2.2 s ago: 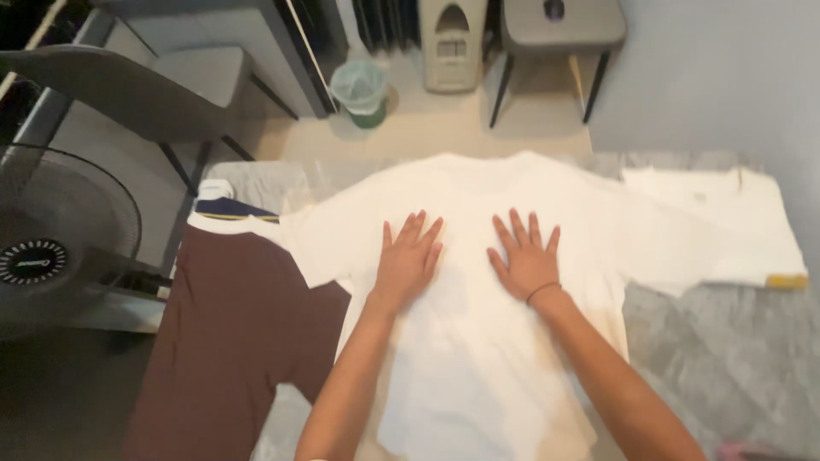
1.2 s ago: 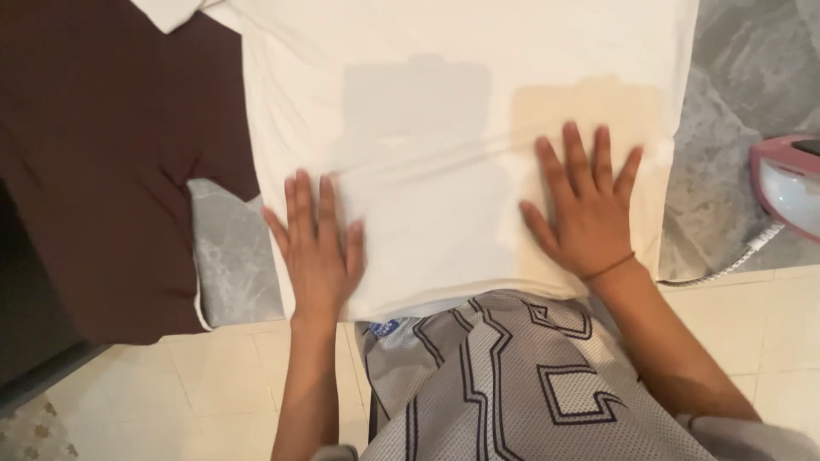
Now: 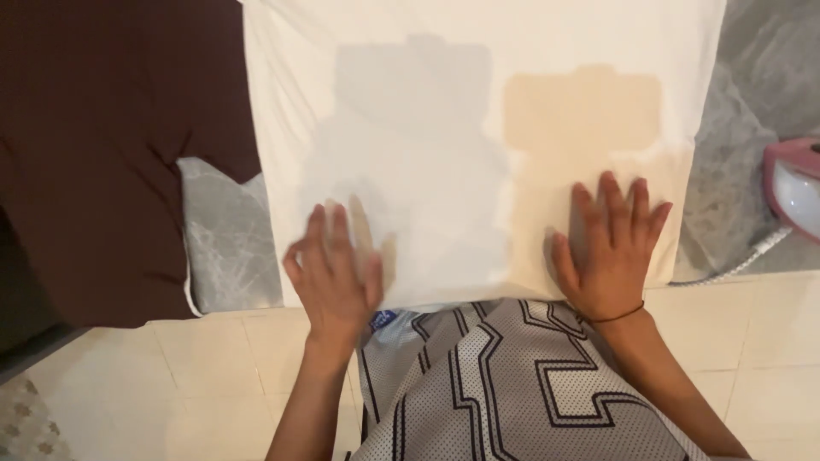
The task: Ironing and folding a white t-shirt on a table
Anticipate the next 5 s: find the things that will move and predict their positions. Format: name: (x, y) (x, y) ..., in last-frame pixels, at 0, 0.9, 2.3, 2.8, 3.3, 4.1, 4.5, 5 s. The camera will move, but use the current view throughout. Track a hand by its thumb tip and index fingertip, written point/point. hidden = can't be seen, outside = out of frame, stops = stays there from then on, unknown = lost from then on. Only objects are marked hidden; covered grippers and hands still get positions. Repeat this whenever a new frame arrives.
white t-shirt: (477, 51) outside (477, 21) (477, 71) (488, 69) (496, 18) (480, 54) (473, 29)
left hand: (371, 252)/(338, 209) (255, 84)/(256, 93) (402, 106)/(393, 43) (355, 235)/(317, 183) (383, 268)/(360, 220) (440, 74)/(420, 5) (441, 1)/outside outside
right hand: (556, 233)/(580, 185) (317, 120)/(274, 75) (588, 83)/(617, 18) (579, 184)/(611, 126) (565, 247)/(611, 185) (530, 89)/(541, 21) (458, 22)/outside outside

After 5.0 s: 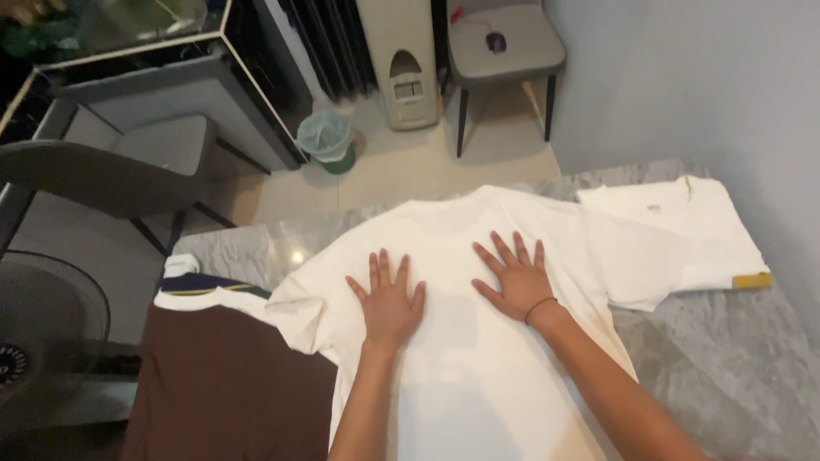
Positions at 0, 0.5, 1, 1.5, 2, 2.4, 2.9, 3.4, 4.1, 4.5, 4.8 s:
white t-shirt: (469, 341) (464, 334) (456, 341) (455, 338) (451, 334) (451, 329) (451, 323) (454, 333) (465, 332) (480, 317) (478, 317)
left hand: (423, 284)/(406, 258) (439, 272)/(419, 244) (484, 256)/(468, 232) (517, 245)/(512, 218) (571, 256)/(562, 221) (580, 262)/(567, 222) (525, 230)/(518, 206) (459, 248)/(456, 219) (300, 304)/(284, 289) (273, 305)/(269, 304) (286, 302)/(276, 303)
right hand: (474, 284)/(474, 247) (484, 238)/(494, 213) (516, 235)/(524, 209) (586, 232)/(602, 208) (645, 223)/(664, 217) (623, 265)/(660, 264) (565, 242)/(575, 220) (548, 248)/(556, 222) (419, 265)/(422, 239) (327, 313)/(315, 287) (323, 313)/(308, 290)

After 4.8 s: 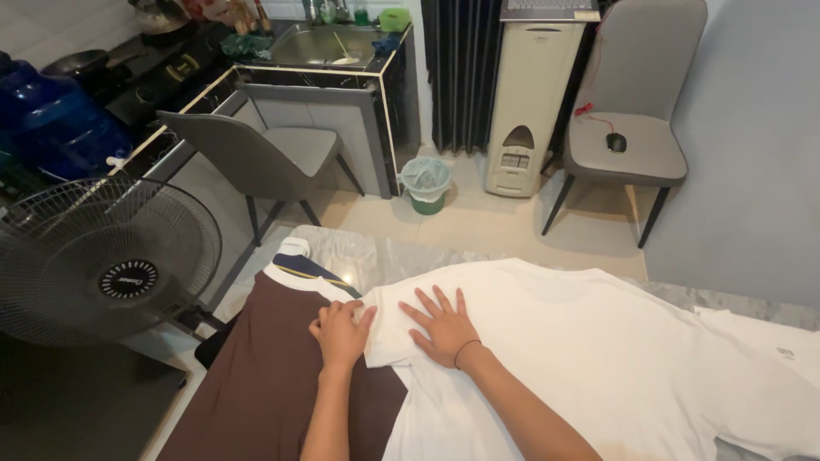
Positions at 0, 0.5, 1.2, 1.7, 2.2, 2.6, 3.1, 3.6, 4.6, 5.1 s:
white t-shirt: (559, 391) (557, 393) (550, 387) (551, 389) (554, 390) (553, 404) (553, 403) (536, 389) (524, 416) (546, 425)
left hand: (373, 310)/(361, 308) (348, 291)/(349, 296) (389, 317)/(391, 297) (385, 317)/(380, 288) (403, 319)/(380, 294) (426, 318)/(411, 292) (462, 307)/(456, 283) (497, 308)/(494, 281) (499, 404)/(496, 365) outside
right hand: (411, 332)/(400, 305) (410, 335)/(398, 311) (410, 331)/(400, 309) (409, 332)/(399, 309) (435, 309)/(434, 281) (439, 305)/(435, 279) (461, 307)/(458, 280) (511, 303)/(509, 277) (566, 416)/(574, 379) outside

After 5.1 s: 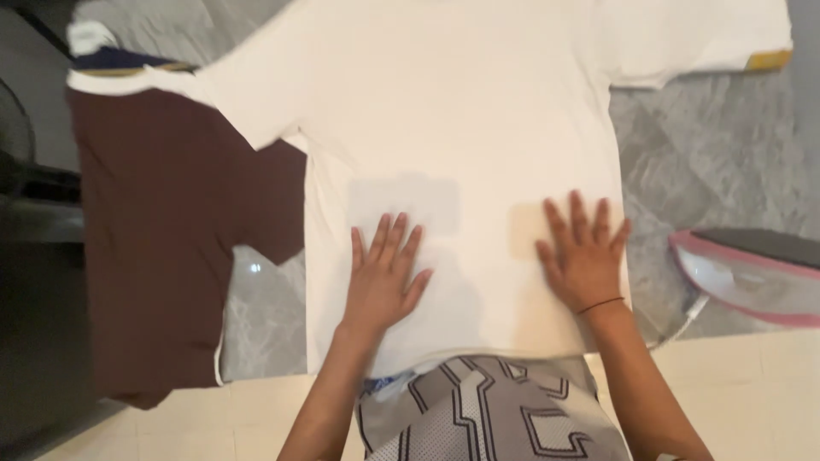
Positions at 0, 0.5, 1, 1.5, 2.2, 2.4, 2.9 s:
left hand: (429, 274)/(421, 229) (417, 333)/(412, 288) (436, 324)/(434, 282) (467, 311)/(470, 268) (454, 290)/(442, 250) (458, 296)/(447, 257) (456, 297)/(446, 258)
right hand: (542, 247)/(548, 204) (534, 304)/(546, 259) (509, 314)/(513, 267) (469, 303)/(475, 252) (492, 288)/(500, 244) stops

